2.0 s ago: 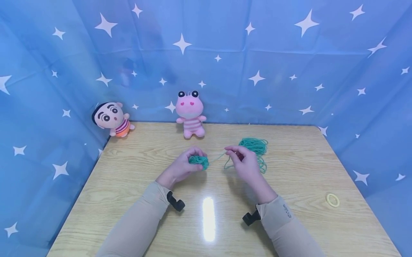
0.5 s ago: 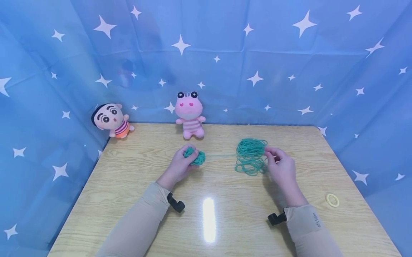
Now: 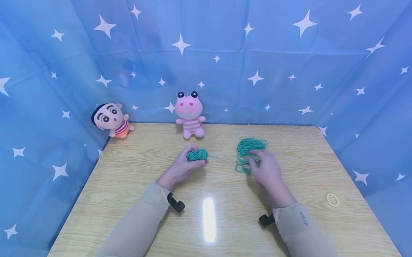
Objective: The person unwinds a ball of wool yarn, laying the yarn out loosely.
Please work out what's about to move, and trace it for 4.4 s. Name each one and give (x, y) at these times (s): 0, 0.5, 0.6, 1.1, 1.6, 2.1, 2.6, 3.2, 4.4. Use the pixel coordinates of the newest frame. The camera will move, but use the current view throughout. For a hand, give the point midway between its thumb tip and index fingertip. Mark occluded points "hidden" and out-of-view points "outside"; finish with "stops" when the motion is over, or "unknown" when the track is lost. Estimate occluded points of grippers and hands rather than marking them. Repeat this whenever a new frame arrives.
left hand: (205, 159) (210, 153) (211, 153) (211, 153) (201, 148) (207, 162) (208, 153) (210, 156) (195, 145)
right hand: (253, 155) (215, 159) (215, 159) (218, 157) (233, 153) (252, 147) (255, 150) (252, 153) (238, 157)

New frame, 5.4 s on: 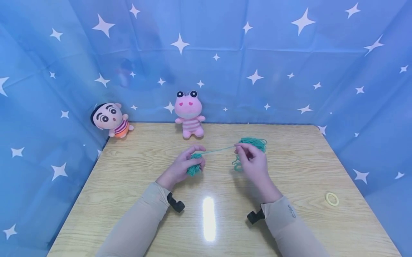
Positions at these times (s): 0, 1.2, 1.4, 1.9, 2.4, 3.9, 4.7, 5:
green yarn ball: (194, 164) (194, 156) (197, 155) (193, 153) (197, 155) (197, 158) (190, 150) (193, 151)
left hand: (209, 155) (200, 155) (201, 158) (207, 152) (209, 153) (209, 156) (198, 145) (203, 148)
right hand: (241, 147) (276, 147) (278, 149) (264, 157) (215, 158) (261, 148) (268, 156) (236, 154)

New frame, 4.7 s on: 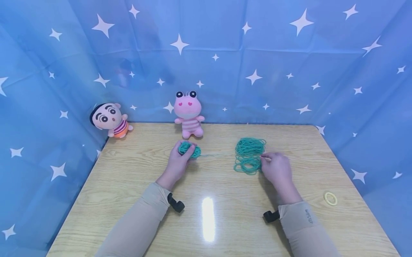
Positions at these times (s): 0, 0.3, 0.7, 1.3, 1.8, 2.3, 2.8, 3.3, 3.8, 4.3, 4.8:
green yarn ball: (189, 150) (193, 151) (197, 155) (198, 159) (192, 157) (201, 156) (197, 156) (193, 159) stops
left hand: (197, 145) (202, 148) (206, 154) (213, 158) (199, 149) (200, 157) (207, 155) stops
right hand: (267, 156) (235, 154) (214, 161) (216, 158) (237, 148) (264, 143) (266, 150) (266, 154) (227, 157) (218, 158) (233, 149)

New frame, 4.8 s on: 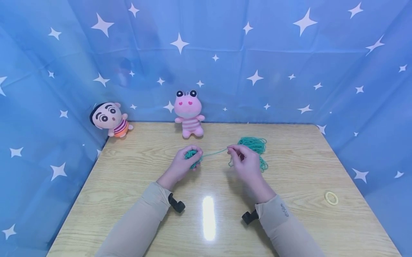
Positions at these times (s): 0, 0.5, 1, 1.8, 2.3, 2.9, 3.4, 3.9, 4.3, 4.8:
green yarn ball: (192, 158) (192, 153) (191, 152) (189, 151) (190, 151) (192, 151) (189, 153) (183, 150) (185, 151) (186, 151)
left hand: (207, 152) (206, 151) (201, 146) (198, 143) (203, 147) (201, 147) (202, 153) (197, 144) stops
right hand: (234, 149) (259, 145) (270, 146) (236, 152) (209, 160) (235, 153) (256, 157) (269, 161) (270, 165) (249, 164)

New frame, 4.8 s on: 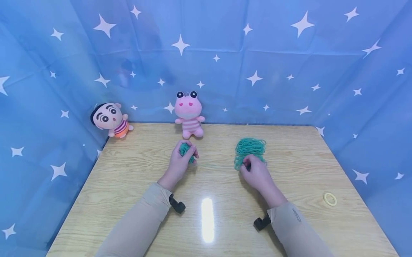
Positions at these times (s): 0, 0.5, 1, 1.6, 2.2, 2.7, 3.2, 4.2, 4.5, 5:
green yarn ball: (186, 151) (187, 153) (189, 152) (197, 160) (194, 154) (192, 150) (189, 157) (190, 154) (191, 155) (195, 158)
pile of loose green yarn: (250, 151) (249, 141) (249, 146) stops
left hand: (198, 146) (194, 143) (200, 144) (206, 161) (207, 152) (204, 148) (198, 148) (193, 142) (195, 143) (203, 148)
right hand: (249, 164) (242, 151) (206, 162) (229, 151) (250, 148) (252, 158) (260, 158) (226, 160) (205, 163) (220, 154)

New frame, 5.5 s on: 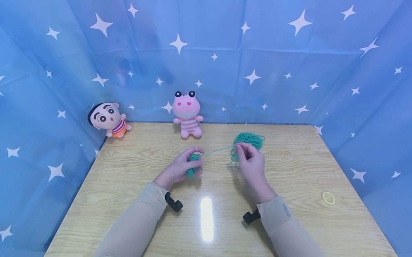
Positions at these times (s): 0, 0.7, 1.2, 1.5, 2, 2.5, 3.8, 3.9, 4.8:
green yarn ball: (192, 164) (191, 154) (188, 152) (186, 152) (189, 150) (191, 153) (192, 157) stops
left hand: (208, 157) (200, 149) (198, 144) (195, 143) (198, 144) (199, 146) (204, 153) (202, 152) (204, 155)
right hand: (241, 146) (260, 151) (264, 155) (269, 156) (258, 161) (208, 149) (223, 158) (225, 157) (258, 144)

